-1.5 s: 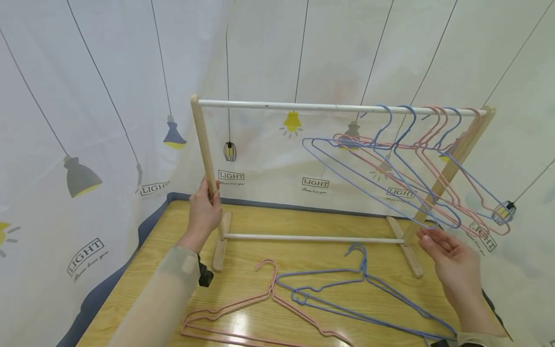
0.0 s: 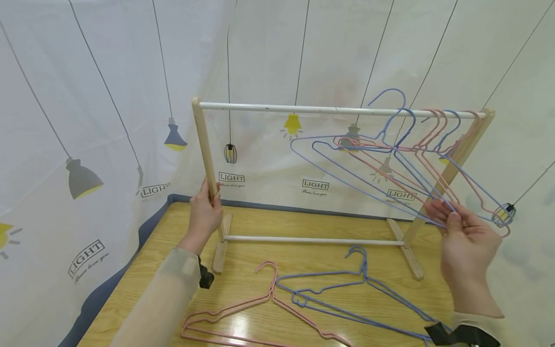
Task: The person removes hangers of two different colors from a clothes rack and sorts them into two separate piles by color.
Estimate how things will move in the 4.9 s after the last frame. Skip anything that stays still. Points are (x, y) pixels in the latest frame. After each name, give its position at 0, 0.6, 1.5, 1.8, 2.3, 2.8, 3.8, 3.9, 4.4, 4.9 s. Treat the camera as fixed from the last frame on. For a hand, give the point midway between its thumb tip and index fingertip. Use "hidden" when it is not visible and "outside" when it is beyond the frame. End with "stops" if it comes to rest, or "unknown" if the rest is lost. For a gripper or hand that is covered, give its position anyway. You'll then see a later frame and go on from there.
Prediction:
blue wire hanger: (376, 160) (370, 185) (366, 250) (363, 267) (361, 281) (362, 298) stops
blue wire hanger: (390, 171) (390, 171) (390, 171) (390, 171) (390, 171) (390, 171) (383, 168) (382, 169) (378, 171) (387, 166)
right hand: (439, 200) (441, 221) (433, 278) (431, 293) (431, 305) (432, 296) (435, 229) (429, 228) (427, 218) (447, 210)

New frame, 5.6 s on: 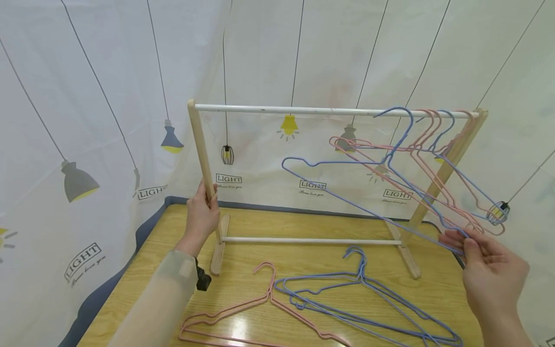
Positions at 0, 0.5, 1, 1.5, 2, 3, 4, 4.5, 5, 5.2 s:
blue wire hanger: (382, 186) (373, 226) (367, 267) (362, 286) (360, 299) stops
pink wire hanger: (408, 169) (408, 169) (408, 169) (408, 169) (408, 169) (408, 169) (399, 172) (406, 165) (400, 166) (385, 169)
right hand: (452, 226) (449, 255) (444, 289) (433, 310) (438, 309) (465, 235) (432, 220) (452, 211) (454, 214) (449, 220)

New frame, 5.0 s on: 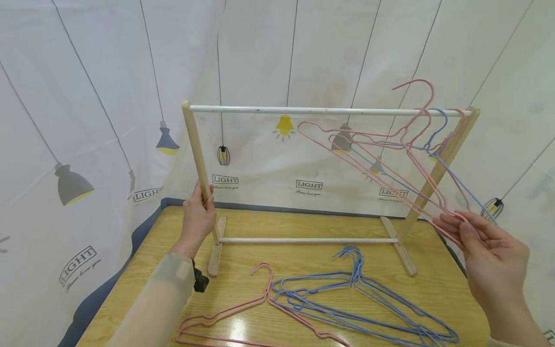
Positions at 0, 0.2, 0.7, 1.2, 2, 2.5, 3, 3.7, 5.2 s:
pink wire hanger: (395, 165) (380, 167) (344, 210) (313, 248) (277, 300) (267, 311) (266, 320) stops
right hand: (448, 211) (443, 218) (419, 246) (389, 268) (347, 300) (333, 307) (332, 305) (389, 269) (443, 211)

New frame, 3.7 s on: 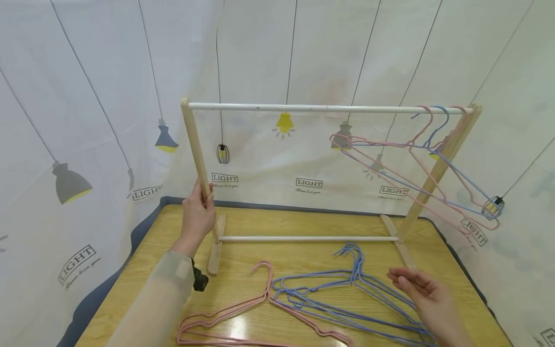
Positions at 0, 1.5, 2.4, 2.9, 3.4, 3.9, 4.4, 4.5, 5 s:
pink wire hanger: (411, 166) (401, 166) (404, 154) (354, 185) (319, 235) (281, 291) (268, 312) (267, 314) (268, 319)
right hand: (389, 268) (444, 210) (462, 201) (422, 226) (384, 261) (355, 293) (336, 310) (335, 309) (355, 288)

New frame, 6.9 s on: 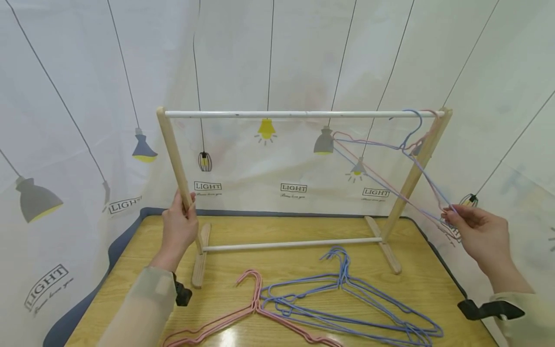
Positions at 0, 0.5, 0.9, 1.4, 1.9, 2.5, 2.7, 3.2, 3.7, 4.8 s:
blue wire hanger: (399, 168) (404, 170) (401, 160) (395, 172) (381, 213) (368, 253) (361, 267) (347, 286) (345, 298) (345, 298)
right hand: (439, 209) (463, 194) (463, 193) (463, 209) (451, 241) (431, 275) (426, 284) (408, 295) (416, 289) (449, 224)

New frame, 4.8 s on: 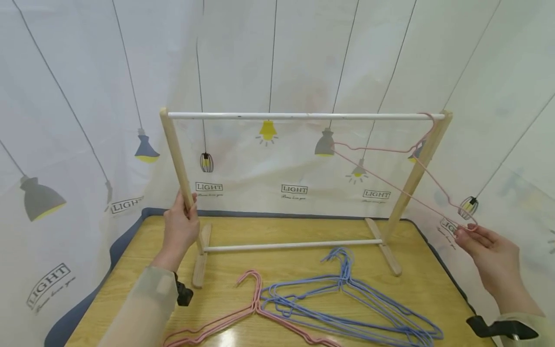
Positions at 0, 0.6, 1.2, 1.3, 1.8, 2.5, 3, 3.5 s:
pink wire hanger: (406, 173) (401, 173) (407, 159) (402, 161) (339, 192) (287, 265) (260, 308) (251, 319)
right hand: (449, 226) (453, 212) (466, 206) (461, 208) (413, 230) (356, 273) (333, 307) (326, 313)

